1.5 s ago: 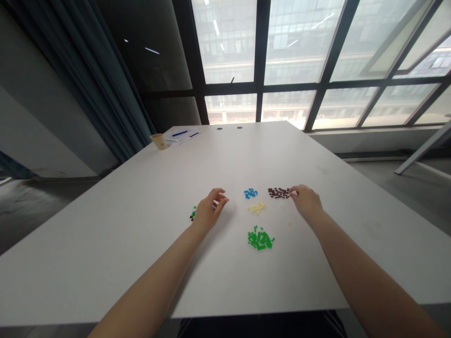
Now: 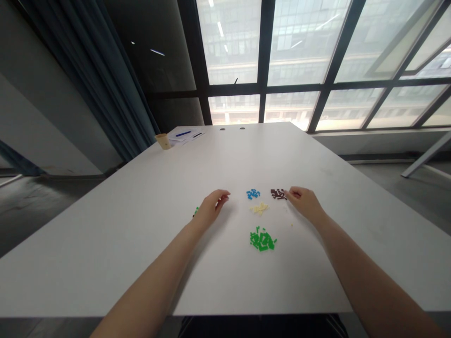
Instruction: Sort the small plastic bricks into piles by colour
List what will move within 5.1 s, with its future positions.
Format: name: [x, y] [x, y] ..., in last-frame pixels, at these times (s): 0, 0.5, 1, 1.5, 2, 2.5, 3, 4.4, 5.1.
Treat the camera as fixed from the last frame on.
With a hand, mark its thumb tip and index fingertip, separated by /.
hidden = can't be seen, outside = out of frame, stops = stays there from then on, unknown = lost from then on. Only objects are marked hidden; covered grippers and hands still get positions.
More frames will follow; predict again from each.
small blue brick: [228, 196] [247, 217] [249, 215] [257, 200] [262, 191] stops
left hand: [226, 200]/[229, 197] [244, 222]/[246, 221] [244, 216]/[247, 215] [241, 210]/[239, 201] [226, 198]/[225, 191] [198, 188]/[200, 185] [199, 188]/[201, 186] [210, 205]/[211, 207] [206, 209]/[209, 210]
right hand: [285, 192]/[296, 201] [272, 203]/[283, 210] [253, 221]/[248, 219] [257, 202]/[254, 202] [262, 190]/[260, 191] [272, 196]/[265, 194] [268, 199]/[261, 195] [274, 197]/[270, 197] [274, 198]/[270, 198]

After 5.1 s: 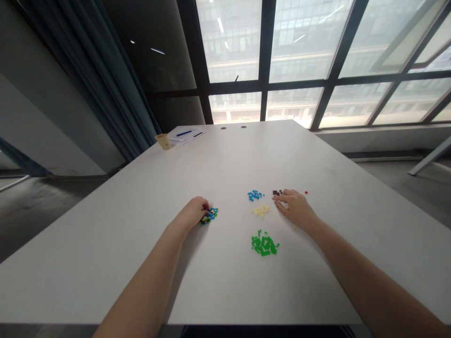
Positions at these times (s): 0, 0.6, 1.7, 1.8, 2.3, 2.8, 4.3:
small brown brick: [209, 209] [244, 207] [298, 198] [297, 197] hidden hidden hidden
small brown brick: hidden hidden hidden hidden [204, 210] [205, 208] [250, 215]
left hand: [206, 212]/[209, 213] [242, 211]/[242, 202] [222, 197]/[217, 185] [221, 196]/[216, 184] [201, 207]/[204, 205] [206, 211]/[206, 211] [247, 219]/[246, 212]
right hand: [277, 201]/[273, 201] [266, 210]/[261, 209] [301, 197]/[300, 198] [300, 195]/[299, 196] [297, 189]/[298, 193] [294, 190]/[295, 195] [258, 222]/[257, 218]

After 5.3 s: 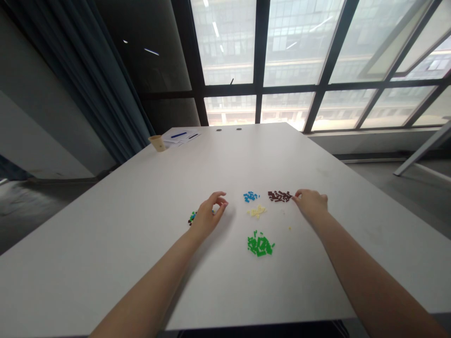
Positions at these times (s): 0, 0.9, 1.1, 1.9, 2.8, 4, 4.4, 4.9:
small green brick: hidden hidden [197, 212] [227, 203] [249, 220] hidden hidden hidden
left hand: [226, 204]/[226, 196] [192, 214]/[197, 212] [191, 214]/[198, 211] [227, 205]/[223, 200] [246, 223]/[248, 216] [188, 219]/[192, 215] [190, 222]/[192, 218] [192, 224]/[194, 221]
right hand: [294, 196]/[297, 198] [283, 191]/[295, 200] [282, 192]/[294, 201] [274, 198]/[285, 206] [252, 223]/[250, 223] [268, 219]/[265, 223] stops

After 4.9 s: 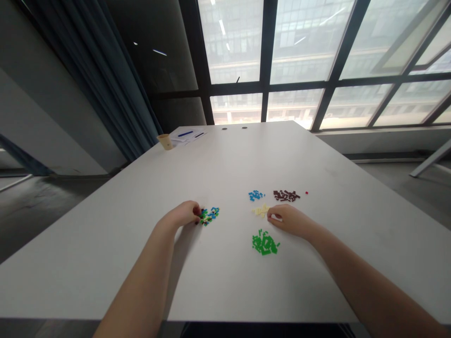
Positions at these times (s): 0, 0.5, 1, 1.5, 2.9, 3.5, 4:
small green brick: hidden hidden hidden [203, 211] [254, 220] [257, 231] hidden
left hand: [197, 221]/[199, 218] [196, 215]/[198, 215] [195, 219]/[197, 219] [201, 211]/[204, 210] [251, 219]/[251, 218] [244, 213]/[245, 211] [209, 198]/[212, 199]
right hand: [271, 219]/[270, 222] [271, 219]/[270, 223] [271, 219]/[270, 223] [271, 219]/[270, 223] [259, 222]/[256, 223] [260, 231]/[259, 234] [265, 229]/[260, 232]

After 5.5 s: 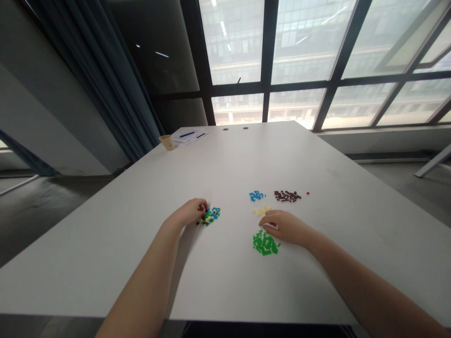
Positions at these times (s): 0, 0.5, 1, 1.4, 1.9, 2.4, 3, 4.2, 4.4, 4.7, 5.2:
small brown brick: hidden [206, 209] [235, 202] [249, 213] [254, 222] [295, 196] hidden hidden hidden hidden hidden
small blue brick: hidden hidden hidden hidden hidden hidden hidden [229, 196] [241, 206] [244, 208] [249, 214]
left hand: [203, 214]/[207, 214] [202, 214]/[207, 213] [233, 205]/[234, 196] [246, 216]/[249, 206] [254, 223]/[249, 207] [237, 207]/[233, 190] [210, 197]/[212, 196] [227, 201]/[230, 197] [238, 209]/[240, 205] [240, 211]/[241, 208] [247, 216]/[245, 212]
right hand: [266, 226]/[261, 229] [267, 227]/[261, 229] [265, 224]/[260, 227] [262, 217]/[255, 215] [257, 226]/[254, 226] [296, 197]/[294, 195] [303, 194]/[301, 194] [289, 197]/[289, 202] [284, 199]/[285, 203] [277, 200]/[275, 202] [255, 215]/[251, 216]

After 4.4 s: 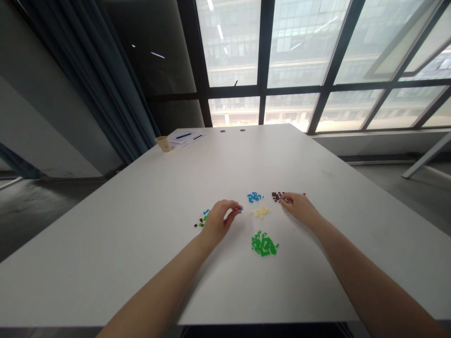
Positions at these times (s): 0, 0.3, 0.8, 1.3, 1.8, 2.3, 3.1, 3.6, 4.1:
small blue brick: [240, 207] [243, 209] [248, 216] [262, 197] hidden hidden hidden hidden hidden
small blue brick: hidden hidden hidden hidden [214, 211] [218, 202] [250, 209] [250, 210] [262, 195]
left hand: [238, 211]/[239, 207] [239, 213]/[240, 210] [246, 218]/[244, 213] [208, 193]/[209, 189] [212, 212]/[214, 211] [218, 205]/[221, 205] [246, 212]/[244, 206] [246, 211]/[243, 204] [234, 202]/[235, 198]
right hand: [282, 200]/[282, 204] [275, 201]/[273, 203] [254, 216]/[250, 218] [264, 194]/[263, 196] [271, 197]/[268, 196] [271, 200]/[268, 201] [263, 205]/[259, 206] [254, 212]/[251, 211] [264, 195]/[262, 196]

